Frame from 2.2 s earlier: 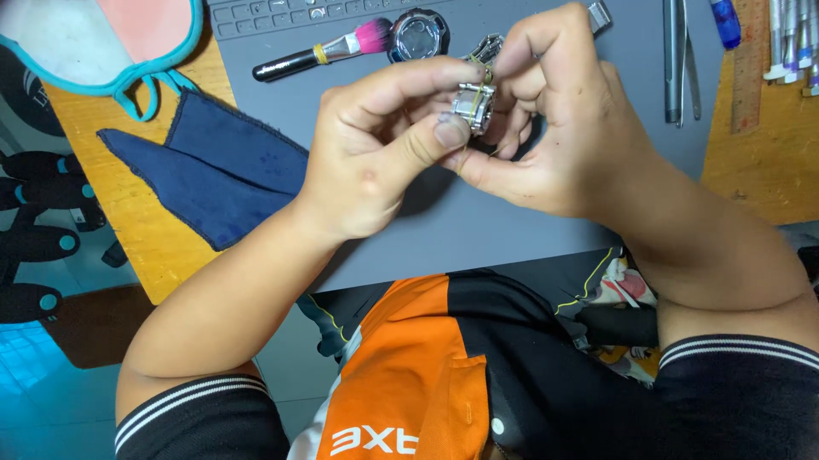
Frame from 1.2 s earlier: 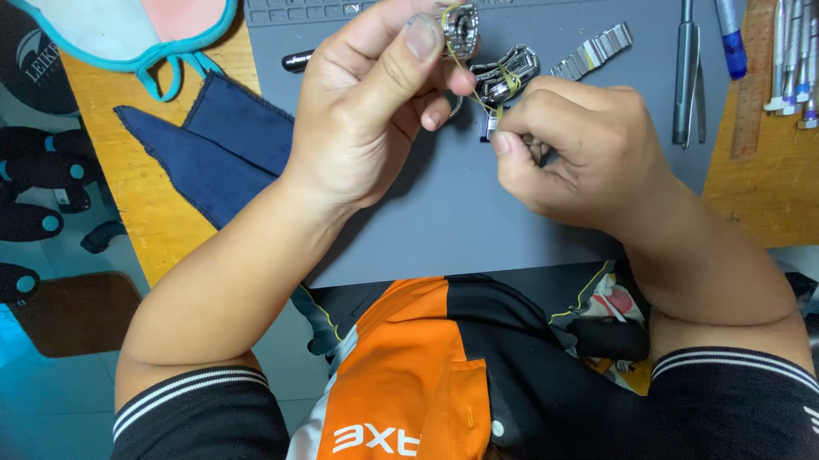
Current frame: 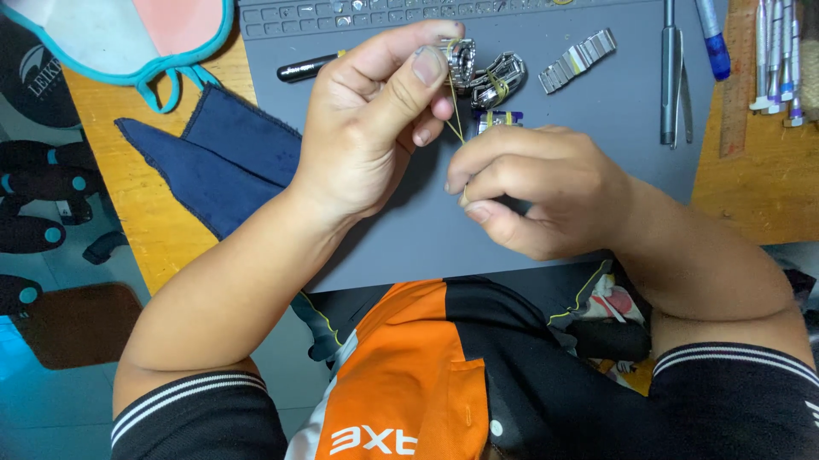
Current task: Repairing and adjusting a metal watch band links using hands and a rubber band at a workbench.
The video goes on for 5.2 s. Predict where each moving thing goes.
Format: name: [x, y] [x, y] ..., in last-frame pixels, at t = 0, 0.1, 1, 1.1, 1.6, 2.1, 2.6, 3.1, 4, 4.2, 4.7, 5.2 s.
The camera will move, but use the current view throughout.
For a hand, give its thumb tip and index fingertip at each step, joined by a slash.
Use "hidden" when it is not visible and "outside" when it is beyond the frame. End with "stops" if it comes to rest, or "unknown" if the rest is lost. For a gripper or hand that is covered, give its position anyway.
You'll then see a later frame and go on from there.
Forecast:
coiled metal watch band: [458, 61] [459, 60] [519, 164] [522, 168] [512, 123] [487, 91] [493, 96] [504, 107] [502, 114] [496, 104] [488, 94] [479, 78]
yellow rubber band: [456, 109] [455, 105] [545, 150] [549, 150] [531, 137] [487, 108] [484, 106] [531, 109] [514, 111] [507, 104] [498, 97] [485, 91]
left hand: [437, 65]/[457, 33] [434, 59]/[457, 32] [498, 164]/[526, 135] [507, 176]/[530, 146] [508, 137]/[513, 98] [477, 99]/[488, 66] [470, 103]/[492, 71] [478, 111]/[505, 71] [499, 130]/[505, 85] [491, 121]/[495, 80] [485, 116]/[481, 67] [467, 93]/[470, 49]
right hand: [474, 200]/[472, 202] [476, 185]/[478, 196] [603, 102]/[603, 133] [606, 96]/[602, 128] [553, 94]/[548, 121] [491, 140]/[492, 152] [497, 133]/[496, 145] [559, 82]/[569, 104] [526, 131]/[523, 149] [518, 133]/[514, 146] [503, 135]/[501, 143] [488, 129]/[476, 128]

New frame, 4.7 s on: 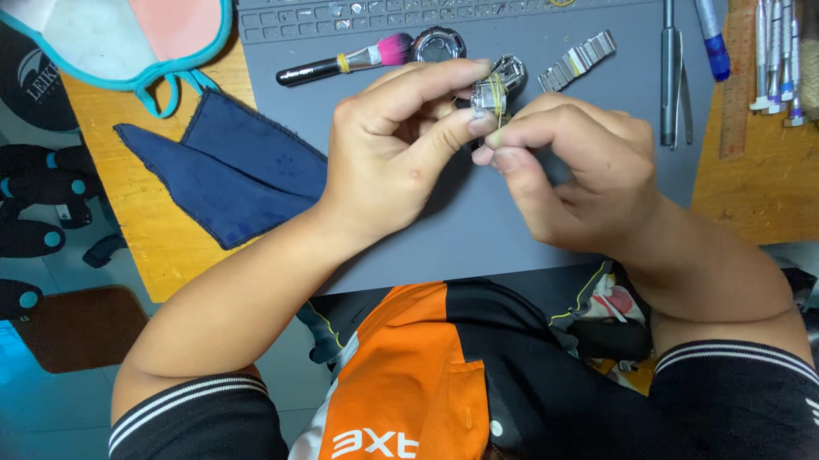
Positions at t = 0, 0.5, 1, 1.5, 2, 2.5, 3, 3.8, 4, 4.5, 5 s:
coiled metal watch band: [488, 97] [478, 80] [483, 84] [517, 141] [506, 117] [486, 89] [477, 86] [501, 121] [497, 118] [472, 85] [476, 101]
yellow rubber band: [498, 100] [485, 93] [470, 83] [523, 131] [517, 118] [495, 92] [470, 85] [512, 119] [512, 119] [479, 99] [462, 101]
left hand: [485, 119]/[480, 70] [466, 95]/[469, 51] [449, 92]/[474, 52] [501, 151]/[525, 112] [506, 130]/[520, 89] [482, 109]/[479, 61] [452, 94]/[470, 53] [492, 137]/[506, 93] [497, 134]/[504, 92] [465, 104]/[462, 57] [444, 103]/[469, 62]
right hand: [503, 139]/[501, 147] [488, 132]/[475, 131] [496, 112]/[507, 124] [539, 107]/[554, 36] [544, 94]/[531, 89] [509, 130]/[517, 154] [484, 119]/[519, 100] [622, 131]/[619, 23] [568, 168]/[590, 146] [515, 187]/[507, 189] [516, 123]/[538, 110]

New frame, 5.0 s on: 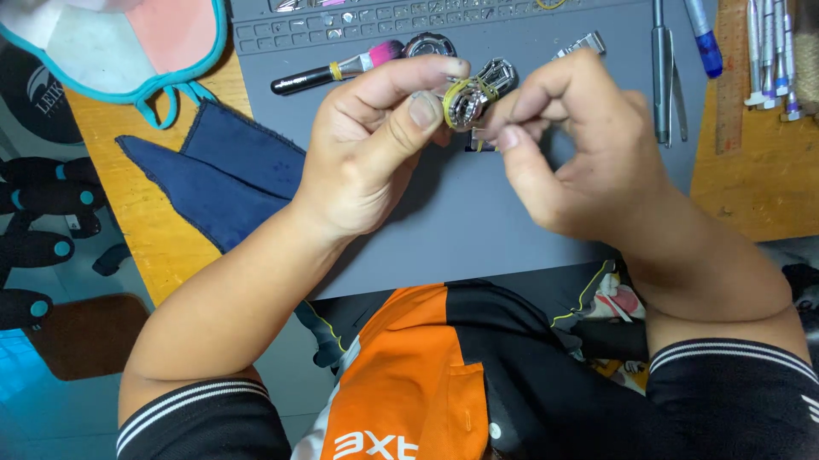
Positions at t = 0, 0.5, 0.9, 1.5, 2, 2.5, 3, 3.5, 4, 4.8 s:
coiled metal watch band: [465, 105] [456, 131] [493, 158] [472, 98] [467, 96] [465, 98] [455, 82] [458, 89] [446, 73] [457, 107]
yellow rubber band: [452, 105] [465, 151] [509, 151] [487, 96] [481, 93] [480, 99] [462, 91] [450, 87] [436, 92] [471, 133]
left hand: [434, 107]/[458, 67] [424, 127]/[466, 94] [479, 171]/[502, 132] [467, 111]/[473, 73] [464, 108]/[465, 69] [467, 113]/[462, 75] [444, 98]/[444, 51] [432, 96]/[446, 50] [415, 79]/[436, 44] [420, 103]/[457, 64]
right hand: [506, 125]/[526, 112] [549, 139]/[561, 99] [665, 115]/outside [542, 187]/[570, 146] [522, 177]/[527, 173] [537, 188]/[531, 195] [500, 187]/[494, 187] [458, 182]/[465, 162] [449, 198]/[470, 188] [492, 191]/[513, 178]

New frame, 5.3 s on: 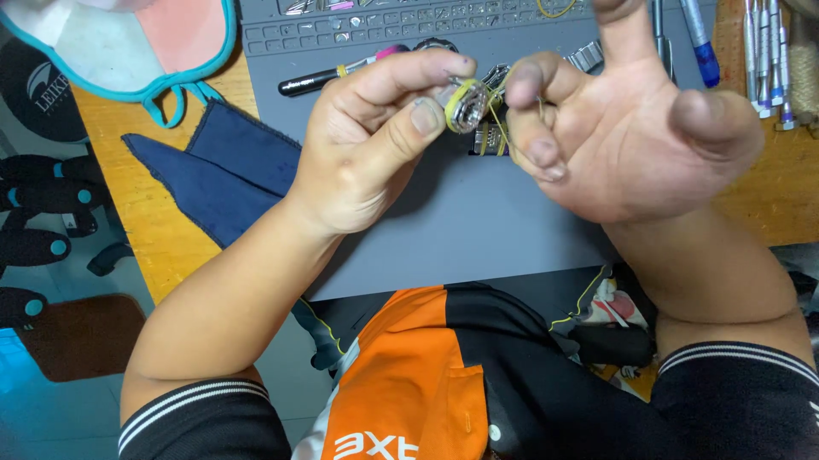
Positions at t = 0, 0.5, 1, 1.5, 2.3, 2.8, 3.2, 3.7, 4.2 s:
coiled metal watch band: [465, 106] [466, 87] [490, 114] [490, 116] [504, 137] [502, 149] [497, 115] [504, 139] [505, 164]
yellow rubber band: [486, 107] [488, 87] [497, 109] [499, 107] [517, 102] [511, 154] [502, 118] [511, 132] [517, 167]
left hand: [436, 114]/[458, 67] [458, 102]/[458, 54] [479, 128]/[487, 92] [471, 120]/[488, 90] [490, 131]/[509, 107] [490, 155]/[503, 133] [476, 124]/[497, 87] [490, 146]/[513, 119] [501, 177]/[520, 149]
right hand: [689, 107]/outside [698, 138]/outside [725, 96]/outside [675, 97]/[570, 36] [527, 129]/[535, 138] [502, 100]/[527, 59] [517, 53]/[511, 119] [564, 47]/[544, 99] [508, 74]/[615, 141]

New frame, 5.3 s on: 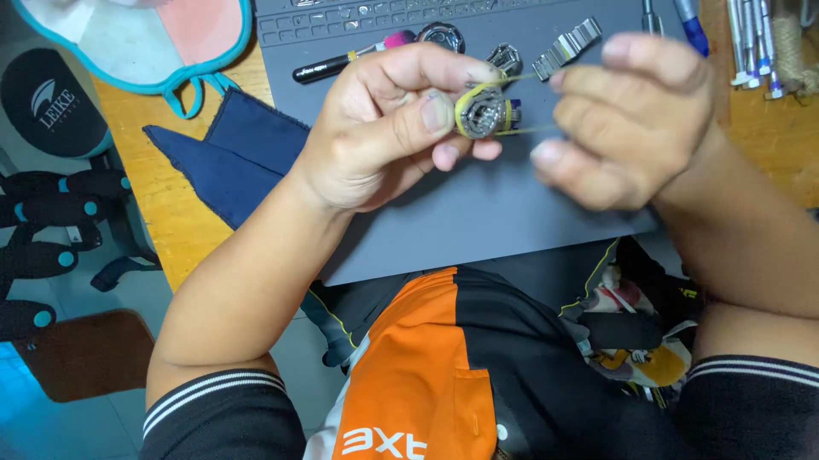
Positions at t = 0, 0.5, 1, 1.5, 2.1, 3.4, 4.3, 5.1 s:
coiled metal watch band: [480, 111] [485, 141] [504, 102] [507, 90] [510, 99] [501, 110] [502, 99] [494, 91]
yellow rubber band: [502, 107] [504, 159] [518, 92] [524, 94] [521, 99] [490, 109] [504, 99] [496, 91]
left hand: [445, 111]/[485, 79] [451, 141]/[497, 105] [484, 110]/[508, 72] [503, 107]/[509, 62] [504, 112]/[515, 85] [472, 100]/[510, 91] [494, 94]/[504, 95] [487, 90]/[496, 86]
right hand: [554, 158]/[547, 153] [556, 219]/[575, 195] [723, 148]/outside [688, 165]/outside [615, 149]/[607, 19] [597, 210]/outside [496, 126]/[545, 45] [488, 120]/[595, 3]

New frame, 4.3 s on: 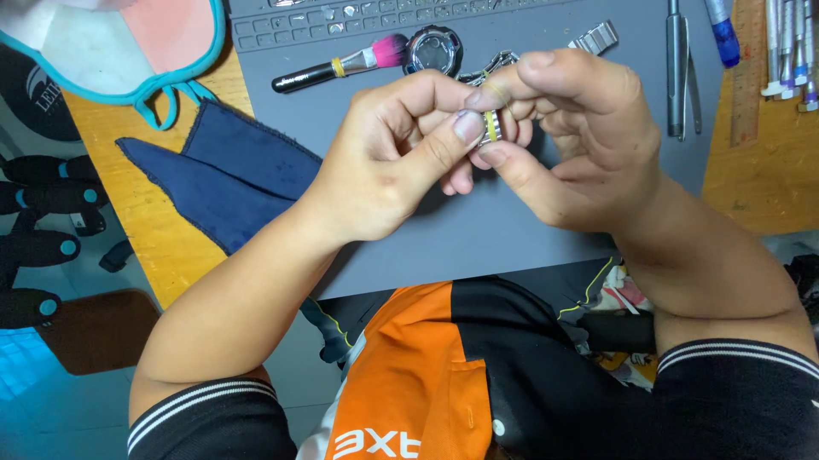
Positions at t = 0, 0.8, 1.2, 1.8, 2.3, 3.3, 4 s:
coiled metal watch band: [488, 126] [480, 115] [485, 114] [496, 146] [500, 143] [493, 117] [474, 98]
yellow rubber band: [490, 126] [482, 115] [491, 114] [504, 141] [512, 137] [499, 107] [478, 89]
left hand: [475, 126]/[490, 120] [470, 116]/[483, 107] [475, 123]/[484, 109] [490, 163]/[499, 143] [494, 157]/[506, 132] [495, 128]/[506, 113] [472, 114]/[485, 80]
right hand: [485, 147]/[537, 72] [479, 135]/[598, 28] [488, 127]/[637, 9] [508, 162]/outside [508, 151]/outside [525, 124]/[608, 38] [529, 126]/[622, 6]

